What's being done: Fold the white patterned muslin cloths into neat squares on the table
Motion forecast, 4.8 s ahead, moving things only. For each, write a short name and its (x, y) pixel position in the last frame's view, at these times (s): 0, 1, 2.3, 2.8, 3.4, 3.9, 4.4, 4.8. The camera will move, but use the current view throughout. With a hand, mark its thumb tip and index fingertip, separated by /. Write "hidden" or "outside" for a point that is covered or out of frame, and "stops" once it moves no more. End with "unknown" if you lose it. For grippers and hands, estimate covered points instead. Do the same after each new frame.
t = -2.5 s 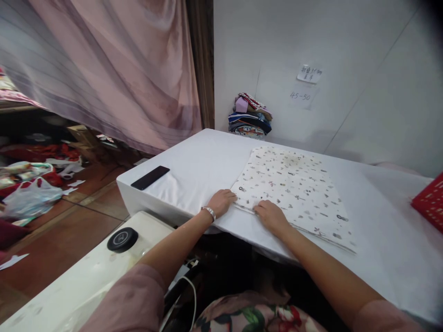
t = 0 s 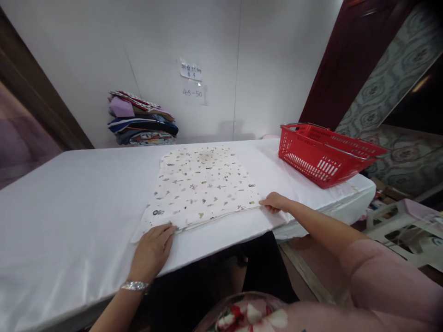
white patterned muslin cloth: (199, 184) (204, 182) (210, 182) stops
left hand: (174, 235)/(177, 228) (186, 235)/(187, 228) (223, 214)/(222, 218) (223, 214)/(223, 215) (221, 215)/(223, 213) (218, 217)/(222, 217) stops
right hand: (259, 203)/(267, 207) (268, 200)/(269, 199) (252, 205)/(249, 208) (252, 206)/(250, 209) (254, 203)/(250, 204) (255, 210)/(254, 211) (256, 204)/(252, 207) (253, 205)/(252, 208)

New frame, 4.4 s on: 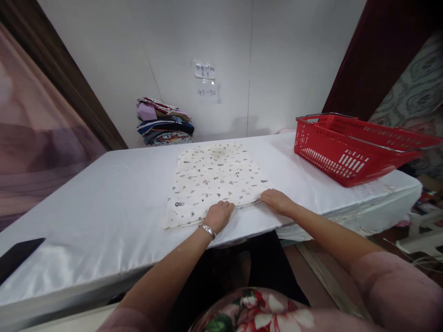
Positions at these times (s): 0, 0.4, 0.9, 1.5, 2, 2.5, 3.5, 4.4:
left hand: (229, 210)/(230, 211) (229, 211)/(232, 211) (232, 210)/(232, 214) (233, 214)/(235, 214) (241, 209)/(242, 211) (242, 210)/(244, 210) (239, 200)/(240, 195) (218, 214)/(227, 211)
right hand: (265, 201)/(261, 203) (262, 201)/(261, 205) (261, 203)/(263, 206) (263, 205)/(261, 206) (264, 205)/(260, 205) (253, 206)/(251, 206) (254, 209)/(252, 211) (253, 209)/(249, 210)

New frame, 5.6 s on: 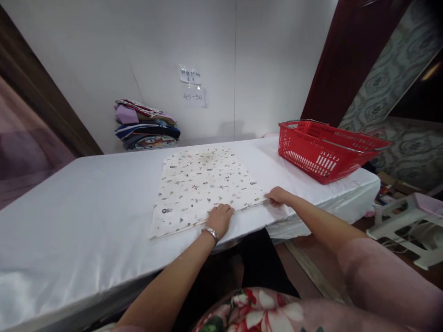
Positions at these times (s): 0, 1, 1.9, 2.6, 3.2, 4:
left hand: (228, 215)/(233, 212) (227, 216)/(234, 213) (160, 244)/(166, 236) (158, 231)/(154, 230) (158, 232)/(153, 230) (161, 234)/(163, 230)
right hand: (264, 197)/(269, 202) (263, 197)/(261, 192) (252, 214)/(247, 203) (256, 211)/(251, 202) (223, 210)/(218, 202) (158, 213)/(164, 215)

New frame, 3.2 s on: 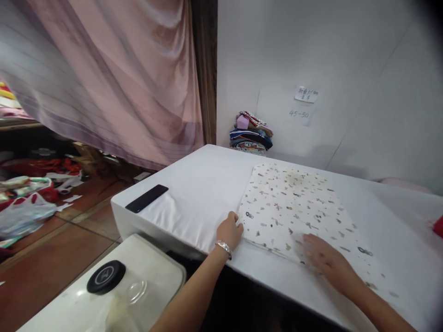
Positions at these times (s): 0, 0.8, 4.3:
white patterned muslin cloth: (298, 209) (297, 206) (300, 151)
left hand: (239, 225)/(237, 221) (241, 229)/(243, 226) (250, 139)/(247, 137)
right hand: (310, 252)/(304, 236) (242, 208)/(246, 213) (426, 162)/(417, 164)

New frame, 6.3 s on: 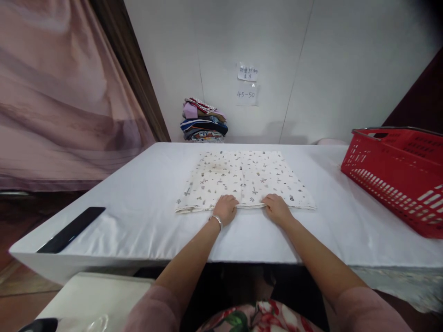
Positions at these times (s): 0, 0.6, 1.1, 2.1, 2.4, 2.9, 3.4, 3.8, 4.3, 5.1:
left hand: (233, 208)/(239, 206) (241, 204)/(242, 208) (240, 203)/(241, 207) (241, 207)/(241, 208) (240, 207)/(241, 208) (239, 205)/(239, 207) (242, 210)/(241, 209) stops
right hand: (269, 206)/(261, 204) (258, 209)/(256, 206) (260, 202)/(257, 203) (263, 208)/(259, 208) (262, 206)/(258, 206) (264, 205)/(259, 206) (262, 208)/(258, 207) (263, 208)/(258, 206) (264, 207)/(257, 204) (260, 200)/(251, 201)

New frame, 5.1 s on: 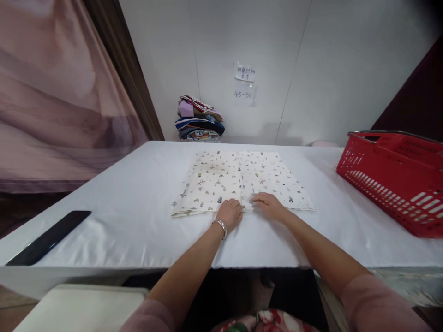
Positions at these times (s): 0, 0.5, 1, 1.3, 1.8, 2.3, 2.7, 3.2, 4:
right hand: (260, 202)/(252, 203) (246, 197)/(242, 197) (260, 197)/(257, 194) (317, 196)/(314, 196) (310, 204)/(318, 211) (313, 204)/(322, 209) (312, 204)/(320, 210) (309, 206)/(319, 213) (309, 199)/(318, 204)

